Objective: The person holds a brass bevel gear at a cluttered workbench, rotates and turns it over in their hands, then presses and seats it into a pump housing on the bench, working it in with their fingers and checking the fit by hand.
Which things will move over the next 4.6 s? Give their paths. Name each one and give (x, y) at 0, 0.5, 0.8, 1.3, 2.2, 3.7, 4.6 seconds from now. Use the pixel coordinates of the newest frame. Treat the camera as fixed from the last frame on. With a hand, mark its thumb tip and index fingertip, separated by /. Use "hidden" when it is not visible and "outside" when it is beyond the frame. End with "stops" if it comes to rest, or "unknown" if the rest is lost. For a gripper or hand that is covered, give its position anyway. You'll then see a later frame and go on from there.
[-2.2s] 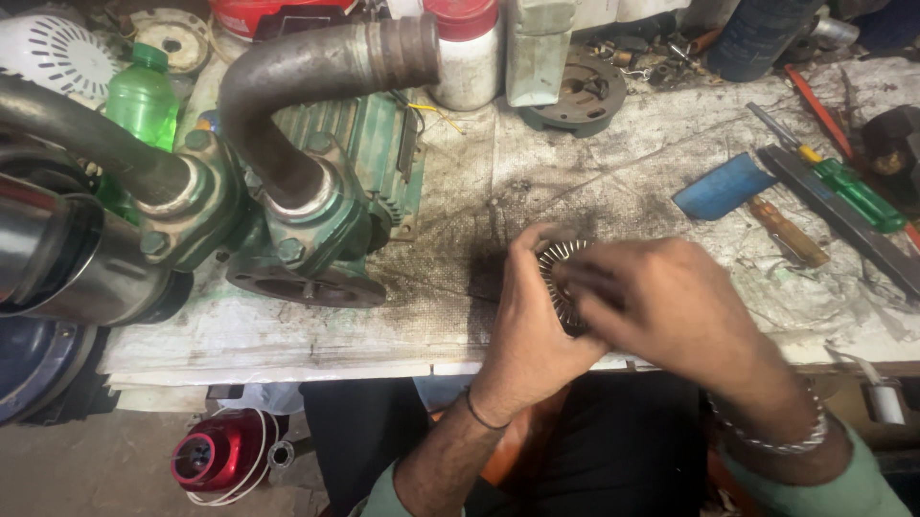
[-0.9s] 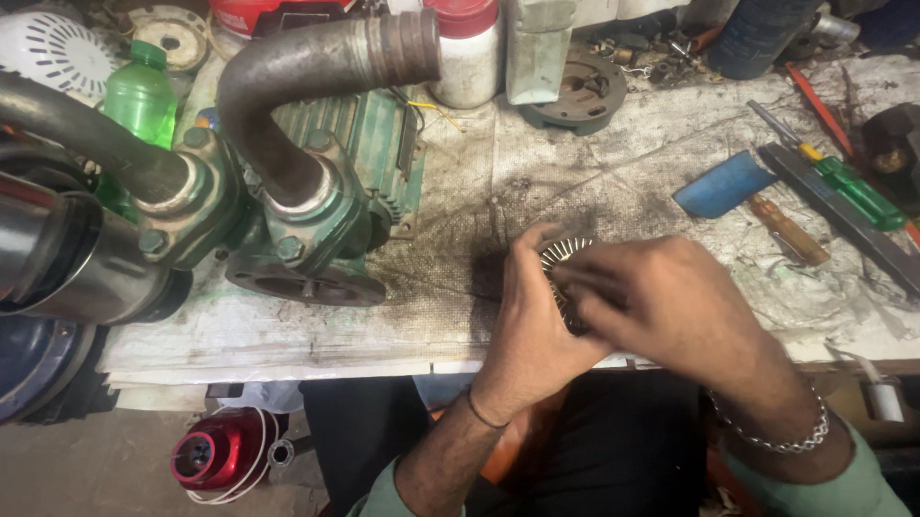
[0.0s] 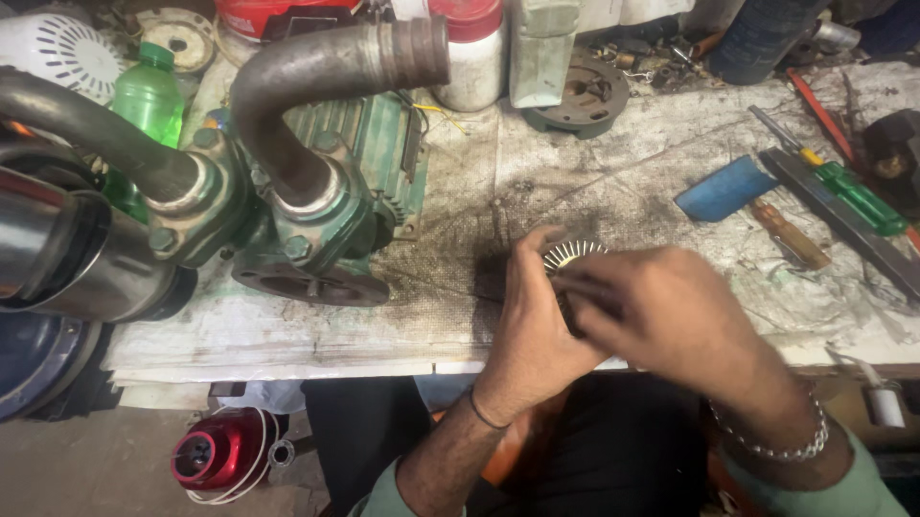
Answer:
left hand: (624, 331)/(555, 226) (627, 331)/(555, 226) (621, 331)/(553, 224) (625, 329)/(552, 225) (605, 324)/(545, 219) (597, 322)/(549, 229) (605, 313)/(555, 237)
right hand: (575, 301)/(567, 270) (580, 295)/(577, 263) (579, 292)/(574, 257) (576, 298)/(569, 264) (589, 295)/(574, 267) (594, 293)/(592, 266) (596, 292)/(602, 265)

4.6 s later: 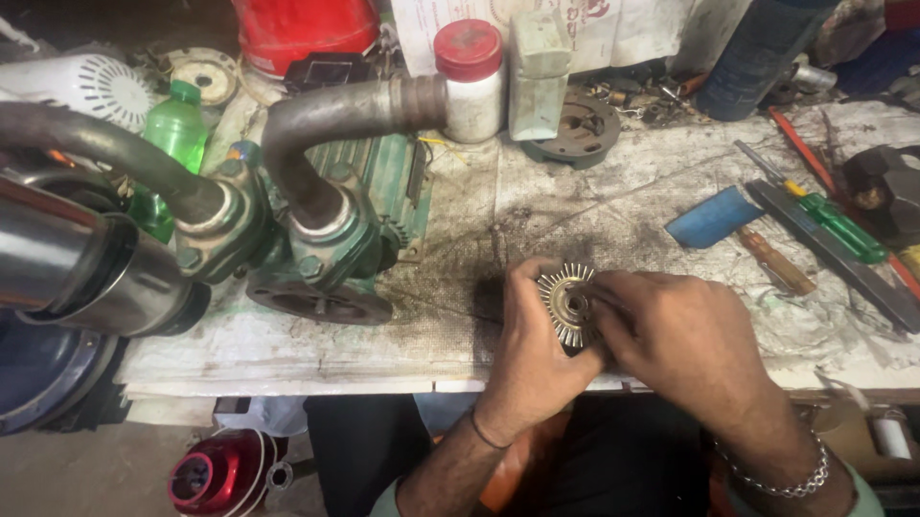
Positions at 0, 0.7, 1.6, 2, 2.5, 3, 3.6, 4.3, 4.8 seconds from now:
right hand: (593, 316)/(599, 290) (589, 312)/(599, 292) (587, 314)/(584, 285) (620, 295)/(627, 261) (587, 310)/(598, 287) (583, 309)/(598, 295) (587, 324)/(599, 304) (585, 312)/(592, 291) (586, 311)/(591, 281)

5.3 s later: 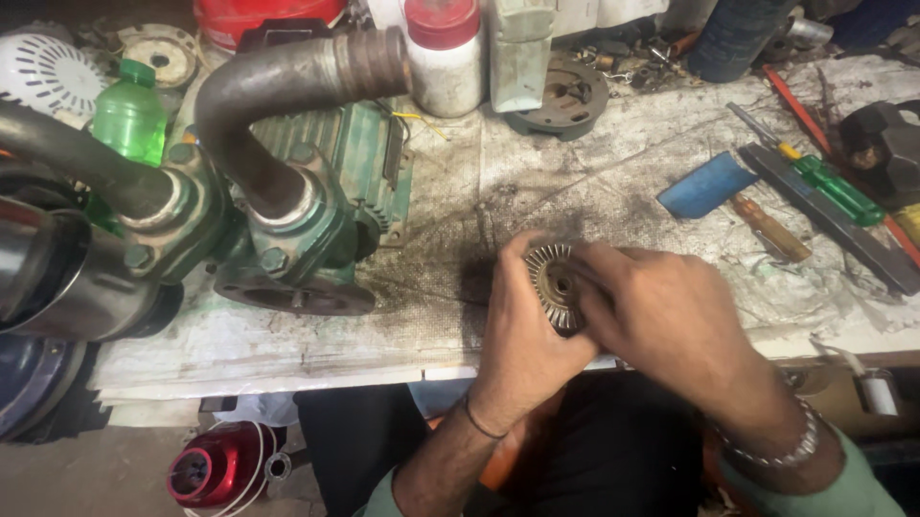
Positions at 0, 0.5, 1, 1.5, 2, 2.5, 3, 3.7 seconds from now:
left hand: (606, 323)/(538, 231) (601, 313)/(544, 242) (605, 310)/(550, 244) stops
right hand: (579, 294)/(581, 261) (582, 288)/(583, 255) (581, 284)/(586, 260) (589, 285)/(593, 268) (583, 283)/(589, 264) (592, 291)/(599, 271) (576, 285)/(579, 262) (592, 295)/(590, 269)

